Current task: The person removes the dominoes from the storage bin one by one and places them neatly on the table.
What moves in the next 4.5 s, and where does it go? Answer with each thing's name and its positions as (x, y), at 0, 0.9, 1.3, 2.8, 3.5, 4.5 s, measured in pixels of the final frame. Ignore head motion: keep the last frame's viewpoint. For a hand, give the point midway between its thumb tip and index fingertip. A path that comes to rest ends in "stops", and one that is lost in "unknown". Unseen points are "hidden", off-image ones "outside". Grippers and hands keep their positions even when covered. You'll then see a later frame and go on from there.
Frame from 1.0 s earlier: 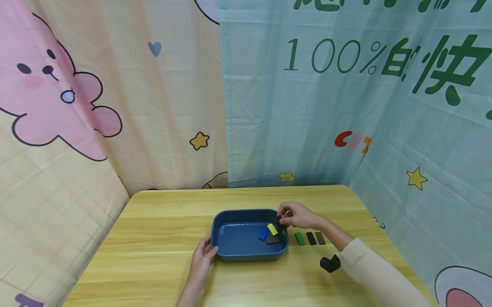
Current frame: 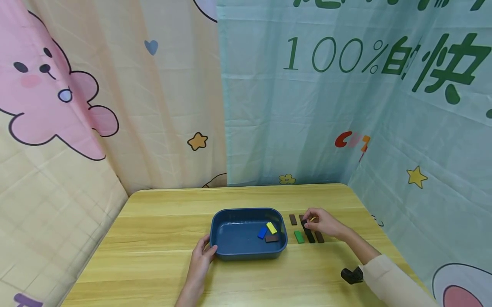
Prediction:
black domino: (306, 227) (328, 235) (329, 235) stops
right hand: (303, 224) (326, 233) (327, 235) (283, 214) (263, 218) (259, 236)

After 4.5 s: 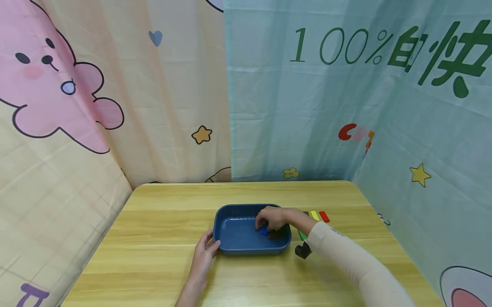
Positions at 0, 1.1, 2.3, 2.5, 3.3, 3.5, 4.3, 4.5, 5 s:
blue domino: (264, 230) (261, 219) (288, 215) (293, 217) (310, 249) stops
right hand: (261, 231) (258, 221) (283, 213) (288, 216) (306, 246) (306, 251) (306, 250) (306, 247) (302, 235)

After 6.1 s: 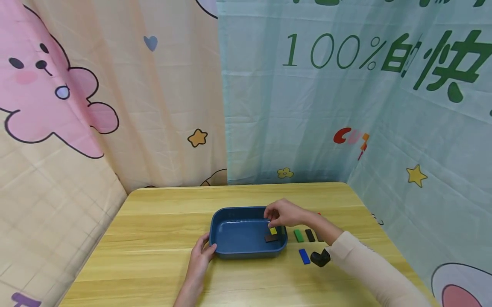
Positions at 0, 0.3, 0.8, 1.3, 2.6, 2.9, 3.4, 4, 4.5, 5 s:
brown domino: (271, 238) (271, 238) (269, 237) (267, 237) (279, 226) (288, 226) (305, 238) (318, 255) stops
right hand: (266, 225) (261, 230) (263, 240) (262, 241) (275, 225) (284, 225) (299, 237) (312, 253) (313, 254) (308, 241)

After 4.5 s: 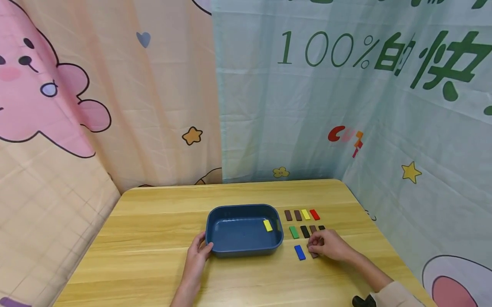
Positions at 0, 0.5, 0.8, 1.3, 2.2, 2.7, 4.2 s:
right hand: (308, 250) (303, 237) (294, 229) (275, 218) (256, 224) (261, 228) (256, 221)

